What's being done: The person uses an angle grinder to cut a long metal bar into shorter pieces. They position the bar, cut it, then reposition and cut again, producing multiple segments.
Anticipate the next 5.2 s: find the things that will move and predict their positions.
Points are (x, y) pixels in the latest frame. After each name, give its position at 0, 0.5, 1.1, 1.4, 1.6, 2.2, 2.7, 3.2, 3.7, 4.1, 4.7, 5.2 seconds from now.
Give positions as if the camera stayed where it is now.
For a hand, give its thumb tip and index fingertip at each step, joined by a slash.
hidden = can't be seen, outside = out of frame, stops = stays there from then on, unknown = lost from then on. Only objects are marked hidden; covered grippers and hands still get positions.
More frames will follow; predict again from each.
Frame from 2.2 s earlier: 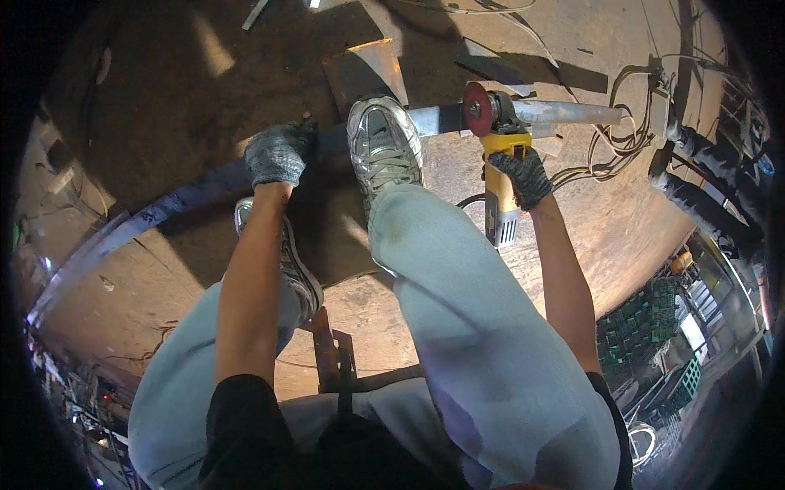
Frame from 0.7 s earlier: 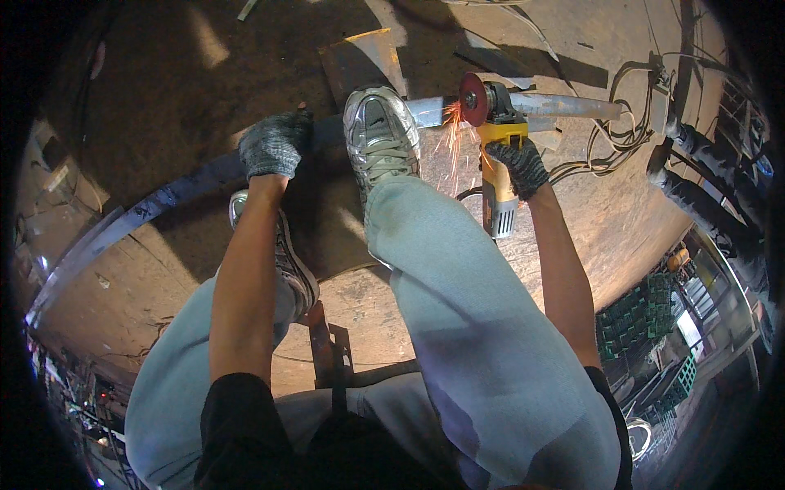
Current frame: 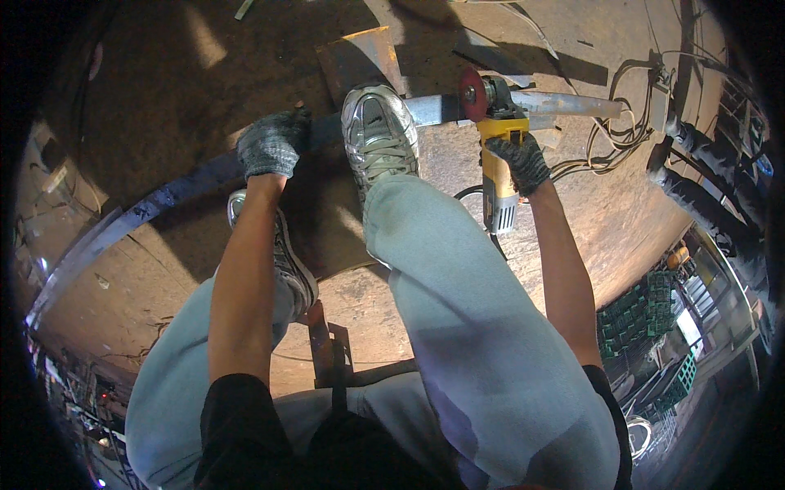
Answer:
yellow angle grinder: (498, 147) (497, 147) (498, 147) (499, 147) (499, 147) (498, 147) (499, 148) (497, 152) (496, 157) (496, 163) stops

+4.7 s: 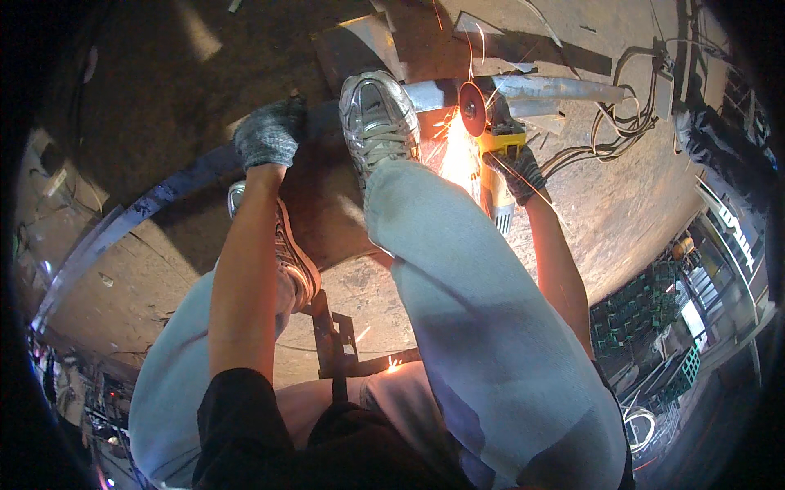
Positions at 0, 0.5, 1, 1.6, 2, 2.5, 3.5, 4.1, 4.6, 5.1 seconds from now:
yellow angle grinder: (498, 154) (497, 152) (498, 141) (498, 130) (499, 131) (500, 128) (503, 123) stops
right hand: (484, 158)/(491, 132) (484, 155)/(492, 129) (483, 144)/(490, 120) (484, 128)/(487, 106) (484, 127)/(489, 106) (483, 123)/(485, 103) (482, 114)/(487, 100) (487, 123)/(487, 111) stops

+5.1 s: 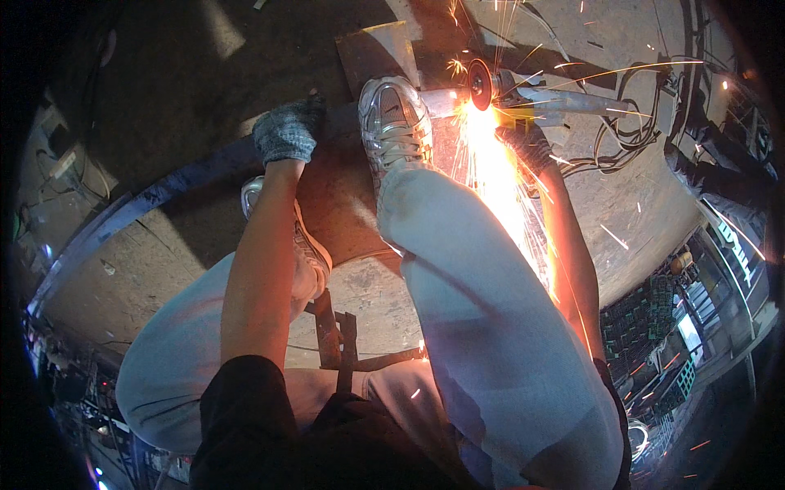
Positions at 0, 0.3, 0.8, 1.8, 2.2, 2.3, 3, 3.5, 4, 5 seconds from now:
yellow angle grinder: (512, 131) (511, 132) (509, 144) (510, 135) (510, 141) (510, 139) (509, 146) (507, 154) (504, 161) (503, 163)
right hand: (499, 128)/(496, 121) (492, 135)/(494, 123) (491, 147)/(496, 130) (490, 131)/(491, 124) (487, 144)/(492, 127) (489, 139)/(494, 125) (489, 148)/(493, 134) (491, 158)/(495, 142) (489, 165)/(495, 142) (491, 165)/(495, 142)

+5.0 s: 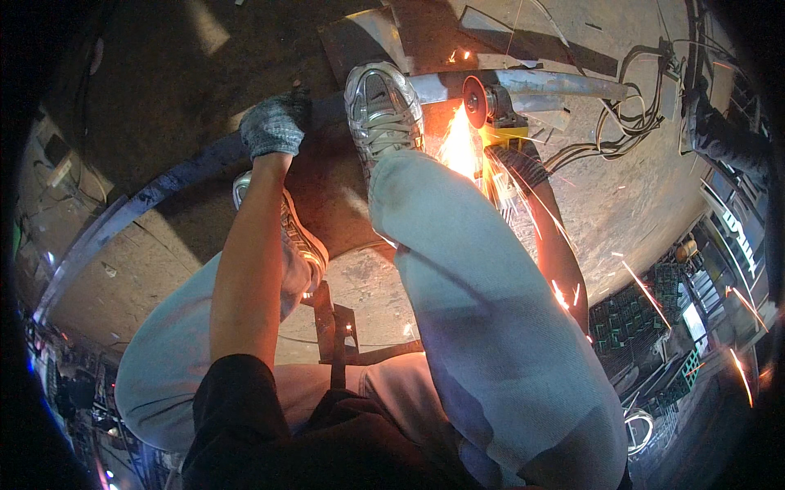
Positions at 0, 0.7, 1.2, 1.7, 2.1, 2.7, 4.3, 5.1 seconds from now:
right hand: (488, 151)/(492, 127) (485, 148)/(492, 126) (486, 141)/(491, 121) (490, 130)/(491, 122) stops

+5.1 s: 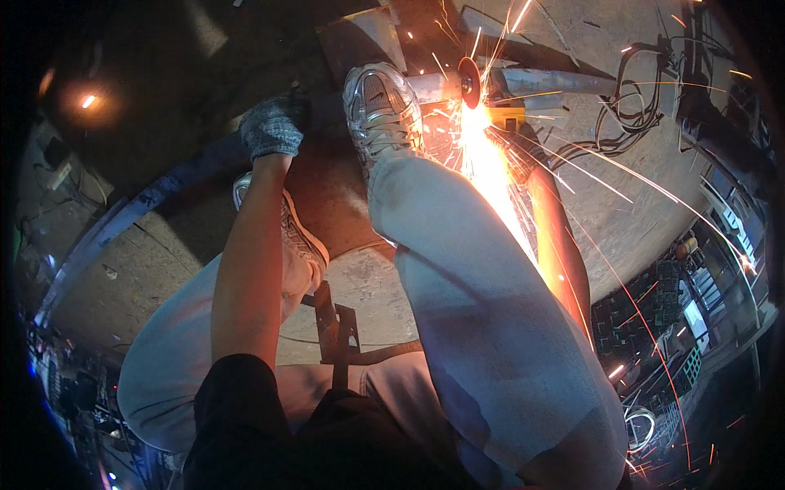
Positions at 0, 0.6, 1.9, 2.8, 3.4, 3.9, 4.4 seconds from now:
yellow angle grinder: hidden (517, 172) (480, 170) (496, 175) (498, 173) (489, 174) (488, 175)
long flat steel bar: (261, 136) (260, 134) (223, 149) (228, 111) (245, 127) (273, 117) (273, 117)
left hand: (299, 93)/(291, 102) (299, 91)/(288, 106) (242, 154)/(227, 132) (215, 136)/(201, 101) (271, 124)/(267, 112) outside outside
right hand: (487, 128)/(489, 115) (542, 173)/(513, 156) (495, 177)/(474, 168) (474, 184)/(490, 178) (473, 178)/(494, 172) (468, 181)/(482, 172) (465, 184)/(485, 176)

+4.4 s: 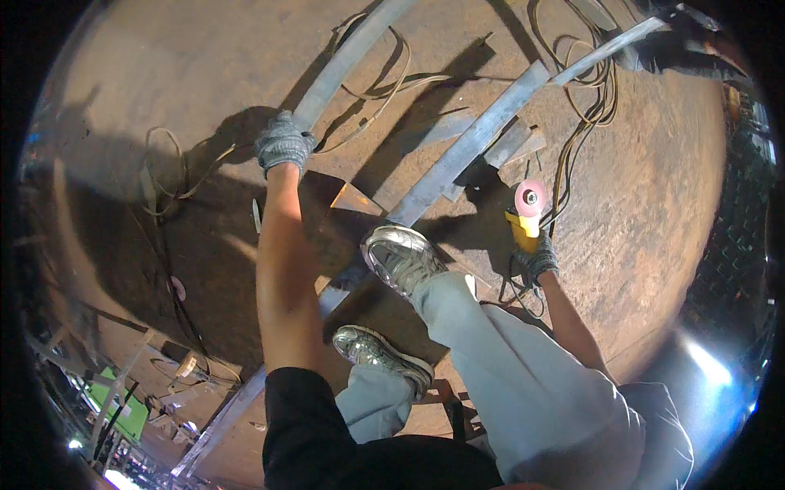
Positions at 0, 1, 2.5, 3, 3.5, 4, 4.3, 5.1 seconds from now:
long flat steel bar: (340, 288) (319, 309) (310, 320) stops
shorter flat steel bar: (343, 59) (278, 166) (415, 198) stops
left hand: (307, 134)/(287, 116) (283, 295)/(258, 278) (361, 276)/(347, 255) (362, 271)/(351, 253) (365, 262)/(359, 249) stops
right hand: (514, 249)/(526, 230) (455, 161)/(455, 153) (502, 109)/(489, 96) (513, 99)/(515, 88) (515, 93)/(517, 85) (517, 93)/(517, 86) (516, 91)/(523, 75) (512, 93)/(517, 84)

